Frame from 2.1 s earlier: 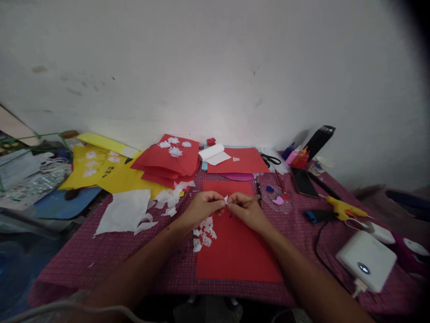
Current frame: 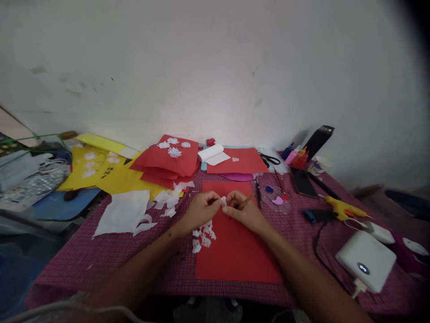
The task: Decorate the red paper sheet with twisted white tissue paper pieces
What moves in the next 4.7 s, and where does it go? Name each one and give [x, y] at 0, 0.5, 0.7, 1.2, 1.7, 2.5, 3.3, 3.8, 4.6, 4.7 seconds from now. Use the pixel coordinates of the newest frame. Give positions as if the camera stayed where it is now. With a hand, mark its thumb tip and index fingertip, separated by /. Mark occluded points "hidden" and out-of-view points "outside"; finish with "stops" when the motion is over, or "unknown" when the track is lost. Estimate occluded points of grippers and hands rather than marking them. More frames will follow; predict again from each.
wooden pencil: [245, 203] [247, 202] [247, 201] [242, 211] [243, 210] [245, 200] [248, 198] [244, 194] stops
small white tissue piece: [223, 201] [224, 201] [223, 199] [214, 192] [215, 192] [219, 196] [220, 197] [223, 199] stops
small white tissue piece: hidden hidden [230, 198] [221, 205] [216, 219] stops
left hand: [220, 201]/[221, 206] [221, 202]/[219, 205] [219, 200]/[218, 201] [215, 191]/[213, 191] [215, 190]/[214, 192] [220, 196]/[220, 197] [223, 197]/[220, 197] [224, 199]/[221, 199] stops
right hand: [223, 208]/[227, 204] [229, 198]/[232, 204] [230, 197]/[233, 205] [224, 207]/[224, 211] [233, 211]/[228, 208] [233, 199]/[230, 198] [234, 197]/[233, 195] [234, 192]/[231, 194] stops

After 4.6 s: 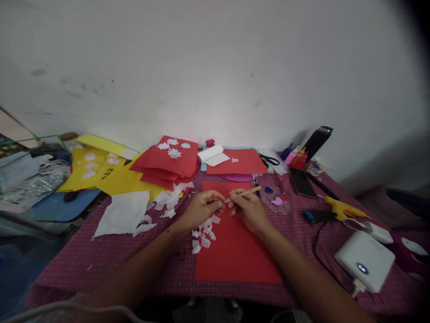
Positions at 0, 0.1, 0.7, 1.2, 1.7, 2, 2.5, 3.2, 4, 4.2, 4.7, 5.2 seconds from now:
small white tissue piece: [216, 219] [216, 219] [216, 219] [216, 219] [216, 219] [216, 219] [218, 213] [219, 203] [219, 201] [219, 201] [222, 204] [221, 204]
left hand: [224, 203]/[223, 201] [224, 203]/[223, 199] [223, 200]/[222, 200] [221, 202]/[219, 201] [210, 210]/[212, 214] [213, 225]/[217, 221] [214, 212]/[216, 215] [216, 202]/[219, 201] [220, 203]/[220, 195] [220, 202]/[220, 195] [220, 206]/[228, 201] [221, 206]/[227, 197]
right hand: [232, 195]/[231, 197] [234, 192]/[232, 196] [240, 189]/[236, 193] [241, 188]/[238, 193] [248, 185]/[244, 191] [247, 185]/[244, 192] [249, 184]/[246, 190] [245, 189]/[239, 193] [244, 189]/[238, 194] [242, 189]/[236, 194] [236, 190]/[236, 199] [235, 195]/[235, 197]

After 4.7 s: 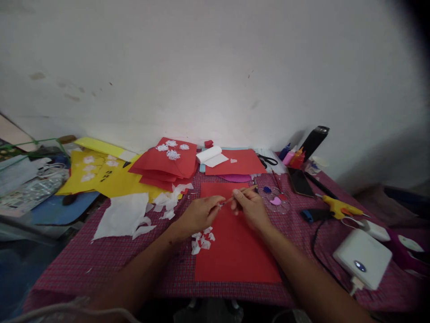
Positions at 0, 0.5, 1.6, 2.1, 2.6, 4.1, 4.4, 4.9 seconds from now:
wooden pencil: [239, 195] [238, 196] [248, 190] [243, 193] [241, 195] [234, 198] stops
left hand: [219, 207]/[226, 202] [220, 207]/[225, 198] [212, 222]/[212, 229] [186, 186]/[190, 182] [181, 189]/[187, 183] [209, 195]/[209, 190] stops
right hand: [234, 191]/[235, 200] [234, 196]/[234, 197] [245, 186]/[243, 193] [239, 189]/[238, 197] [236, 191]/[237, 198] [230, 198]/[226, 197] [229, 199]/[225, 198] [234, 194]/[229, 195]

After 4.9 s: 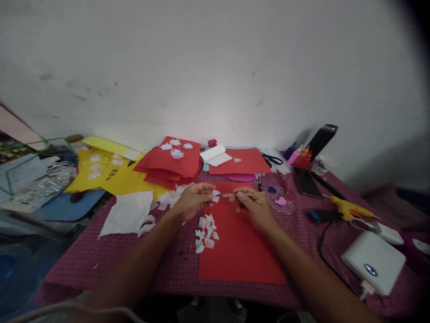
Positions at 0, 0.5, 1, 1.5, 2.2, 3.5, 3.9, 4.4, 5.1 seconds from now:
small white tissue piece: [215, 196] [215, 195] [216, 194] [217, 198] [221, 205] [222, 204] [222, 204] [220, 204] hidden
left hand: [215, 196]/[215, 189] [216, 196]/[214, 189] [216, 195]/[213, 189] [220, 197]/[216, 191] [225, 204]/[222, 197] [224, 204]/[223, 199] [224, 205]/[224, 202] [223, 205]/[221, 205] [208, 208]/[206, 216]
right hand: [239, 193]/[234, 194] [239, 193]/[234, 195] [239, 193]/[234, 194] [237, 194]/[233, 194] [236, 195]/[233, 195] [237, 195]/[231, 197] [236, 195]/[230, 198] [239, 193]/[232, 196] [248, 186]/[242, 191]

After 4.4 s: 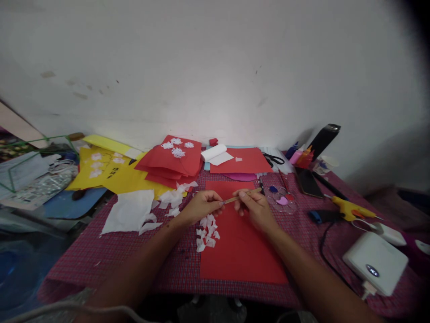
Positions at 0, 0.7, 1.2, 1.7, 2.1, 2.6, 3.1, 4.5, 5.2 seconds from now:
small white tissue piece: hidden hidden hidden hidden hidden hidden [194, 182] [200, 186] [214, 195]
left hand: [224, 204]/[222, 205] [209, 207]/[207, 215] [185, 186]/[186, 186] [188, 189]/[187, 190] [188, 189]/[187, 189] [187, 187]/[185, 192] [190, 180]/[190, 183] [199, 183]/[196, 186] [213, 192]/[210, 194]
right hand: [241, 193]/[233, 195] [250, 186]/[244, 190] [247, 188]/[240, 193] [246, 189]/[240, 193] [246, 189]/[240, 194] [245, 189]/[239, 194] [242, 190]/[236, 194] [242, 192]/[235, 193] [239, 196]/[233, 194]

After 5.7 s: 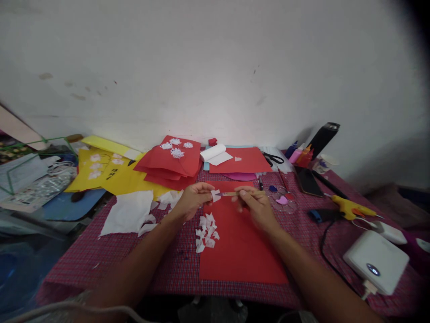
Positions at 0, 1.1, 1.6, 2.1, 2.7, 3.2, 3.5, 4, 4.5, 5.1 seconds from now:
small white tissue piece: [216, 195] [221, 204] [222, 206] [221, 206] [222, 205] [221, 205] [220, 205] hidden hidden hidden
left hand: [215, 196]/[214, 190] [224, 207]/[223, 199] [224, 207]/[225, 201] [224, 207]/[226, 203] [224, 203]/[223, 205] [223, 205]/[222, 206] [222, 207]/[220, 208] [189, 180]/[191, 179] [190, 188]/[192, 191] [191, 199]/[193, 204]
right hand: [241, 191]/[235, 192] [239, 192]/[236, 196] [236, 194]/[236, 200] [237, 195]/[234, 200] [238, 194]/[234, 196] [239, 194]/[233, 196] [243, 192]/[237, 194] [248, 187]/[243, 191] [245, 189]/[240, 193] [244, 189]/[240, 194]

